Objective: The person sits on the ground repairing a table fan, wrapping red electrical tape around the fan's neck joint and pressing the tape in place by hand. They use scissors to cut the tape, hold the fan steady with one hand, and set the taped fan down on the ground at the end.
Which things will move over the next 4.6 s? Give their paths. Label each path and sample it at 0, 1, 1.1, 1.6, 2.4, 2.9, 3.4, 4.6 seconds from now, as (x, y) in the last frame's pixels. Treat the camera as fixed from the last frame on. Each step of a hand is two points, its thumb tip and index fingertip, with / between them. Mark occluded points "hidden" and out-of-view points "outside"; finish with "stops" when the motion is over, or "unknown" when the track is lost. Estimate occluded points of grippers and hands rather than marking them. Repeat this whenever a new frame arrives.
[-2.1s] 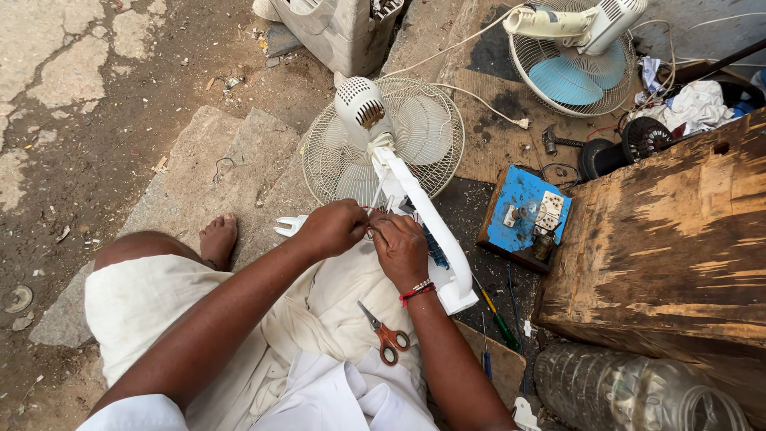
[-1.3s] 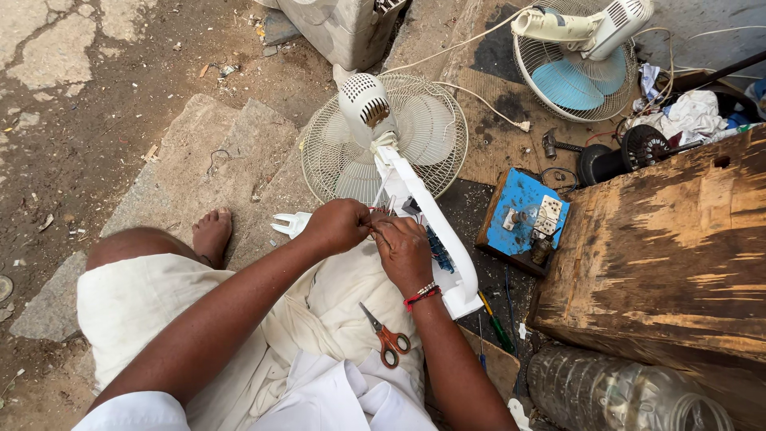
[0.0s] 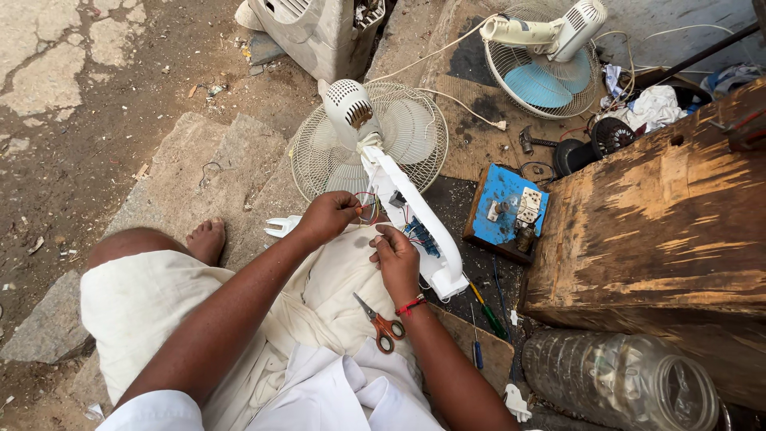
red electrical tape roll: hidden hidden hidden hidden hidden (450, 364) (436, 335) (418, 312)
thin brown strip: hidden hidden hidden hidden hidden hidden (436, 312) (419, 296)
left hand: (362, 209)/(360, 212) (365, 229)/(365, 224) (365, 224)/(367, 216) (368, 216)/(366, 213) (365, 244)/(367, 233) (370, 275)/(372, 261) (420, 328)/(431, 309) (404, 304)/(404, 296)
right hand: (378, 237)/(375, 229) (375, 216)/(370, 215) (375, 216)/(369, 217) (375, 220)/(370, 220) (428, 344)/(420, 335) (449, 378)/(466, 358) (433, 352)/(443, 320) (412, 321)/(426, 304)

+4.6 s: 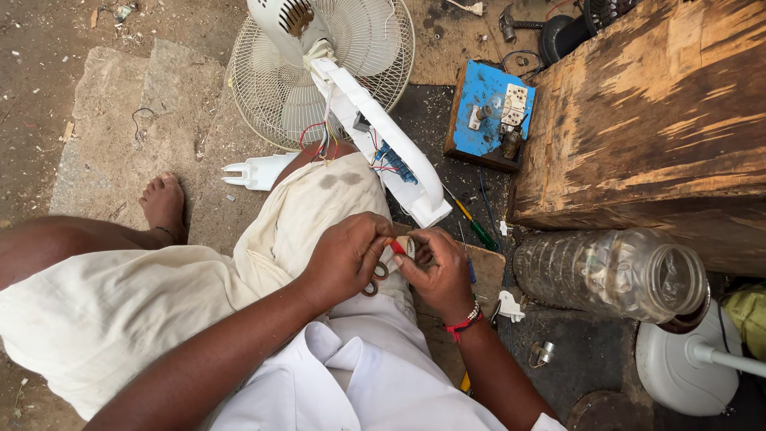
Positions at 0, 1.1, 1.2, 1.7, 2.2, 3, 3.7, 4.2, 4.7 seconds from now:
red electrical tape roll: (401, 248) (419, 266) (418, 268) (403, 267) (402, 278) (401, 283) (406, 289) (409, 294) (439, 235)
thin brown strip: (401, 230) (434, 247) (438, 247) (425, 249) (415, 259) (413, 289) (411, 315) (419, 301) (465, 298)
left hand: (383, 244)/(383, 236) (397, 276)/(403, 266) (391, 265)/(393, 255) (395, 269)/(397, 272) (393, 274)/(395, 279) (395, 283)/(398, 287) (381, 290)/(383, 281) (394, 279)/(393, 270) (363, 215)/(363, 219)
right hand: (396, 258)/(410, 237) (421, 267)/(424, 255) (423, 266)/(426, 255) (415, 264)/(412, 256) (407, 283)/(410, 266) (399, 286)/(403, 285) (394, 287)/(394, 289) (406, 276)/(408, 277) (457, 262)/(449, 265)

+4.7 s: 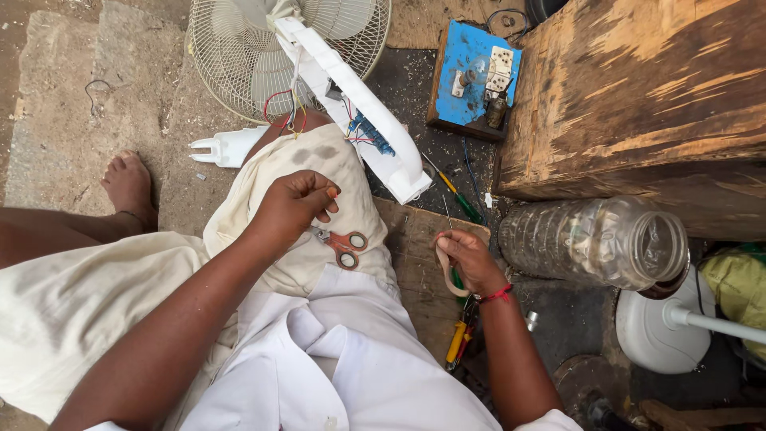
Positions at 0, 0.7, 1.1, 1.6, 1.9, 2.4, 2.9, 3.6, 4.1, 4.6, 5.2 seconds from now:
red electrical tape roll: (420, 206) (453, 143) stops
piece of red tape: (332, 192) (344, 204) (360, 214) (355, 209) (351, 209) (342, 217) (337, 215) (312, 115) (297, 106) (294, 100) (281, 96)
table fan's colored wires: (285, 109) (285, 109) (285, 109) (285, 109) (285, 109) (285, 109) (285, 109) (286, 107) (271, 90) stops
thin brown strip: (448, 273) (411, 245) hidden hidden hidden hidden hidden hidden hidden hidden hidden
left hand: (336, 190)/(337, 194) (347, 205)/(342, 207) (360, 214)/(353, 216) (353, 209)/(347, 211) (349, 207)/(347, 209) (340, 218)/(336, 218) (336, 218)/(328, 215) (284, 136)/(281, 129) (261, 106)/(259, 101) (265, 97)/(262, 97) (263, 99)/(264, 92)
right hand: (438, 237)/(431, 240) (437, 241)/(434, 232) (387, 235)/(384, 223) (367, 214)/(361, 211) (365, 211)/(359, 209) (354, 219)/(349, 214) (350, 215)/(343, 211) (321, 115)/(320, 114) (304, 106)/(303, 106) (303, 102)/(303, 101) (285, 96)/(285, 96)

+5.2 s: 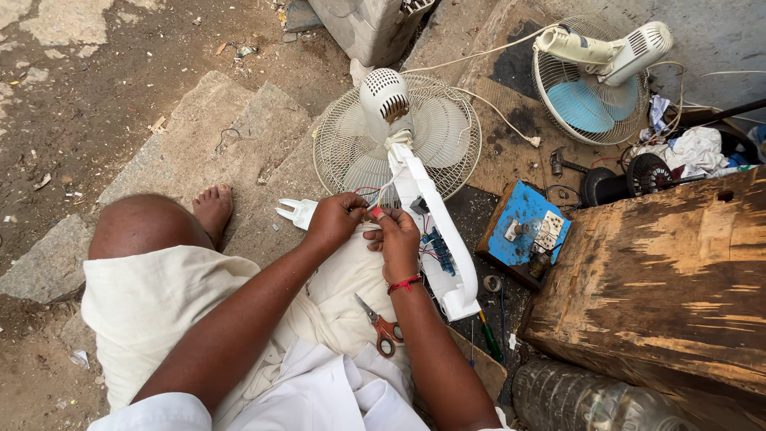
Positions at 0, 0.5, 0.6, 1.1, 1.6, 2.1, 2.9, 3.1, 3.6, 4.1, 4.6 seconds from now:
left hand: (363, 209)/(364, 204) (366, 210)/(367, 207) (367, 211)/(367, 206) (365, 213)/(368, 208) (364, 216)/(368, 210) (369, 210)/(368, 210) (368, 212)/(370, 208) (369, 214)/(370, 208) (373, 216)/(370, 211) (371, 217)/(367, 214) (368, 235)/(375, 222)

